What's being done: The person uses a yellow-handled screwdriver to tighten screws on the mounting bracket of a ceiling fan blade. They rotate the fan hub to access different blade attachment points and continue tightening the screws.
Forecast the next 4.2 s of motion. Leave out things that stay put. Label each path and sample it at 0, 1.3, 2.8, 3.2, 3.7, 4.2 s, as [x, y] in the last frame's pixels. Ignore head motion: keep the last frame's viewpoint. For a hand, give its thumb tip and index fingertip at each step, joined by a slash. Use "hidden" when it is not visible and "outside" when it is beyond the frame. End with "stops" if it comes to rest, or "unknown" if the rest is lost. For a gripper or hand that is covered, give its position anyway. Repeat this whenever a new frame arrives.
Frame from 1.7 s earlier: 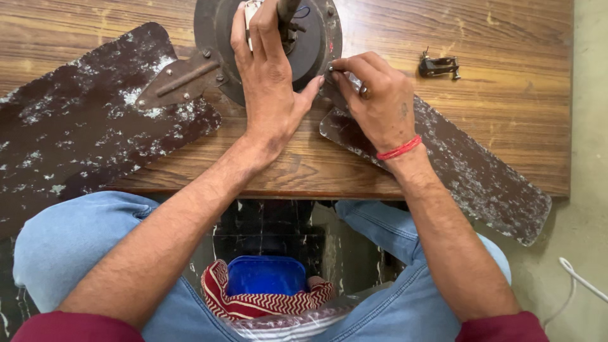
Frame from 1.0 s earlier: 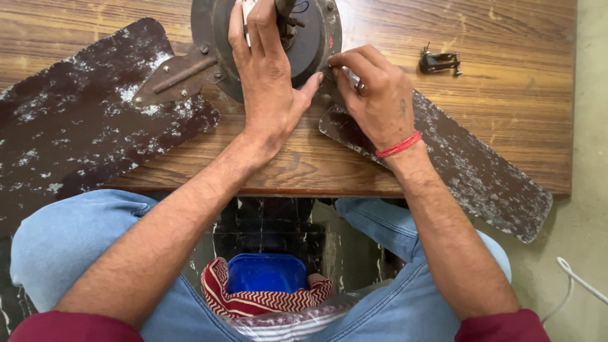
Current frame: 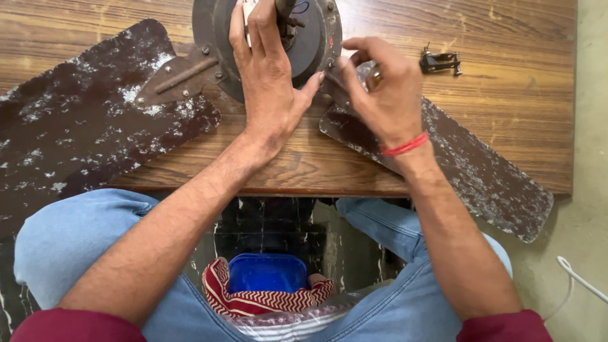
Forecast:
yellow-handled screwdriver: [374, 78] [379, 49] [360, 49] [355, 52] stops
right hand: [347, 58]/[349, 47] [381, 44]/[403, 16] [363, 52]/[372, 33] [374, 47]/[370, 18] [371, 52]/[381, 40] [364, 54]/[373, 47]

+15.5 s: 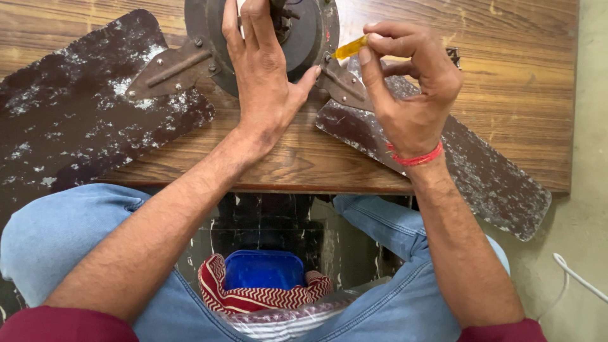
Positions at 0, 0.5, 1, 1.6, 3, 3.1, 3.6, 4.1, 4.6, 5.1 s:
right hand: [367, 52]/[375, 49] [366, 51]/[374, 48] [366, 52]/[374, 45] [366, 51]/[374, 48] [358, 50]/[371, 52] [363, 54]/[374, 51] [361, 50]/[372, 49] [353, 52]/[364, 40] [352, 51]/[371, 40] [363, 53]/[370, 46]

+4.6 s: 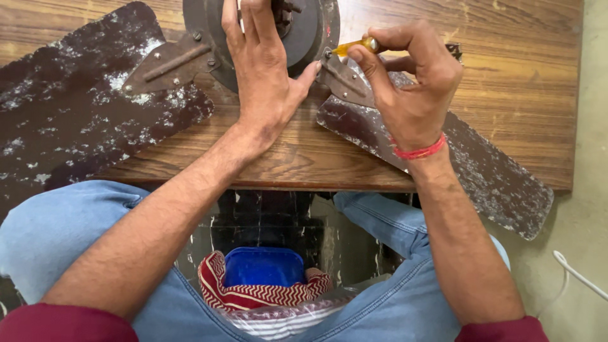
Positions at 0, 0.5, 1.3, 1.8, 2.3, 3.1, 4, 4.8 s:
yellow-handled screwdriver: [352, 48] [352, 49] [350, 48] [367, 64] hidden hidden hidden hidden
small metal screw: hidden hidden hidden hidden [243, 160] hidden [311, 73] [310, 74]
right hand: [352, 45]/[371, 34] [362, 47]/[370, 40] [351, 44]/[366, 41] [387, 35]/[388, 29] [255, 168]/[260, 151] [283, 142]/[278, 127] [318, 81]/[318, 72] [319, 85]/[316, 73]

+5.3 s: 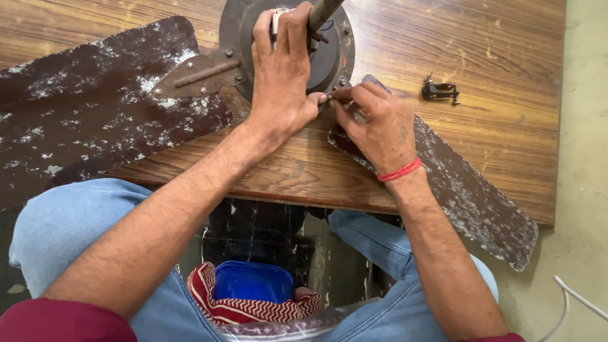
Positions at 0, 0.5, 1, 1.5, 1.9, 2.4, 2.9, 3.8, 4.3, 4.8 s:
yellow-handled screwdriver: [358, 113] [360, 114] [361, 114] [360, 116] [375, 111] [395, 105] [374, 87] [353, 90] stops
left hand: [322, 90]/[308, 10] [324, 90]/[308, 9] [323, 89]/[309, 10] [322, 89]/[307, 9] [325, 89]/[309, 13] [332, 101]/[309, 8] [330, 98]/[307, 10] [329, 97]/[307, 15] [328, 97]/[307, 16] [322, 92]/[306, 14]
right hand: [336, 104]/[339, 98] [332, 106]/[340, 98] [333, 103]/[340, 98] [335, 105]/[332, 95] [333, 103]/[343, 98] [398, 79]/[386, 62] [383, 74]/[393, 71] [363, 77]/[371, 76] [370, 83]/[370, 50] [364, 87]/[380, 81]

